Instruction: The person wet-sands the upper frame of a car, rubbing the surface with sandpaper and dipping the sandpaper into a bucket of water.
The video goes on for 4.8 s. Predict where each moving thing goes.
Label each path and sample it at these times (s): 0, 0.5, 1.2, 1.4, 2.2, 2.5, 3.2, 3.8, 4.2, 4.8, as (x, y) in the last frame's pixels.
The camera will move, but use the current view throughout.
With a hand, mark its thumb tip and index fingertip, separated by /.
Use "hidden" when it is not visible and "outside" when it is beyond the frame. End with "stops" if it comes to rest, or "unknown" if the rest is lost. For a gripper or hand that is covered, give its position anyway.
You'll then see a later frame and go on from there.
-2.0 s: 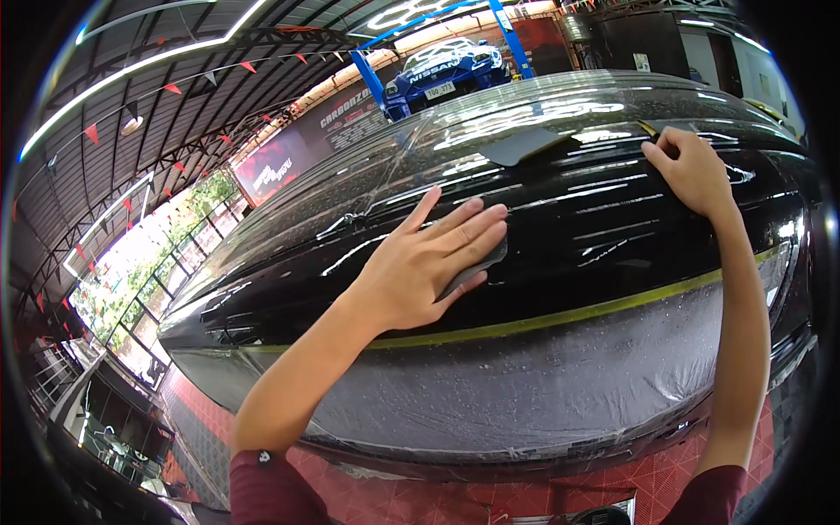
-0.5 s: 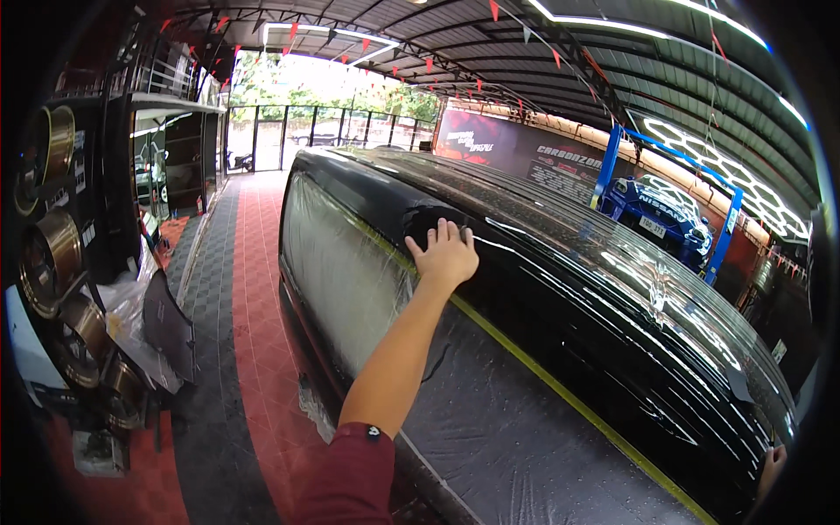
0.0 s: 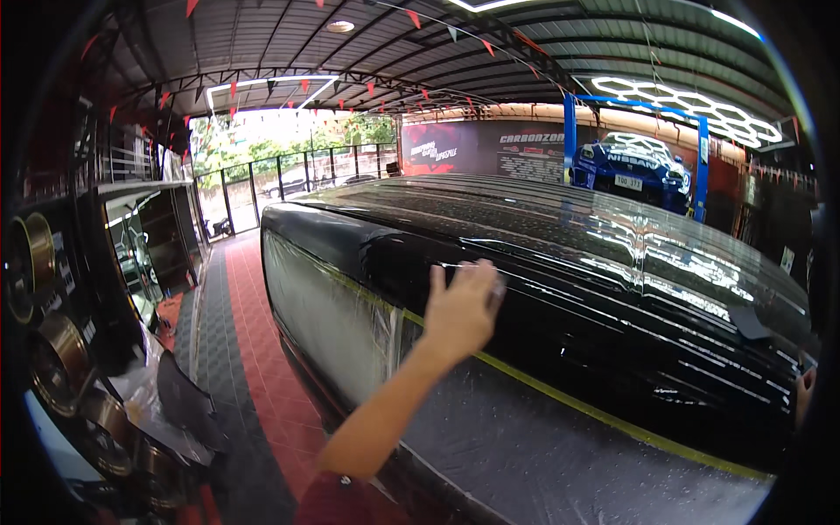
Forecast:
small dark gray sandpaper piece: (492, 290) (576, 330) (567, 313) (607, 339) (675, 374) (672, 361) (732, 385) (638, 340) (571, 311) hidden
left hand: (497, 289)/(489, 266) (578, 344)/(604, 307) (566, 324)/(596, 300) (616, 339)/(649, 324) (668, 382)/(708, 344) (676, 366)/(699, 339) (728, 387)/(744, 355) (654, 341)/(654, 312) (570, 304)/(561, 283) (447, 239)/(438, 247)

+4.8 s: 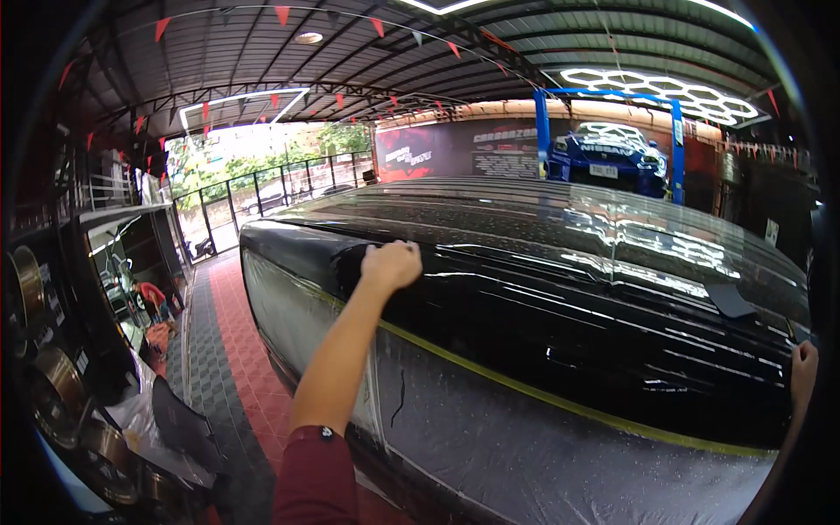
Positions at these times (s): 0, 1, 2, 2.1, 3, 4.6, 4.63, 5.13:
small dark gray sandpaper piece: hidden (629, 339) (692, 354) (652, 340) (724, 355) (670, 371) (677, 376) (702, 376)
left hand: (415, 244)/(408, 252) (632, 345)/(638, 306) (681, 364)/(714, 337) (651, 353)/(674, 325) (722, 364)/(743, 341) (660, 378)/(700, 360) (669, 383)/(709, 367) (685, 381)/(730, 368)
right hand: (802, 343)/(802, 353) (790, 339)/(790, 346) (790, 342)/(789, 351) (790, 348)/(788, 355) (790, 338)/(786, 346) outside outside outside

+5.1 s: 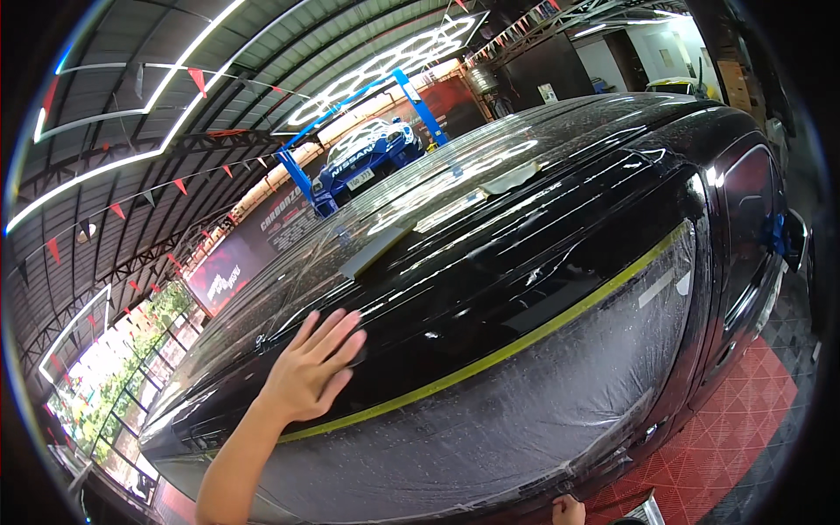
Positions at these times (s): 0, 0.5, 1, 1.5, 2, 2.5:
small dark gray sandpaper piece: (348, 358) (385, 339) (336, 339) (420, 290) (497, 241) (561, 192)
left hand: (345, 370)/(373, 328) (395, 348)/(421, 305) (357, 332)/(368, 297) (438, 290)/(448, 254) (509, 245)/(510, 215) (572, 198)/(564, 175)
right hand: (555, 503)/(554, 501) (554, 510)/(552, 508) (579, 516)/(578, 514) (582, 516)/(582, 514) (593, 520)/(591, 521) (597, 513)/(596, 512)

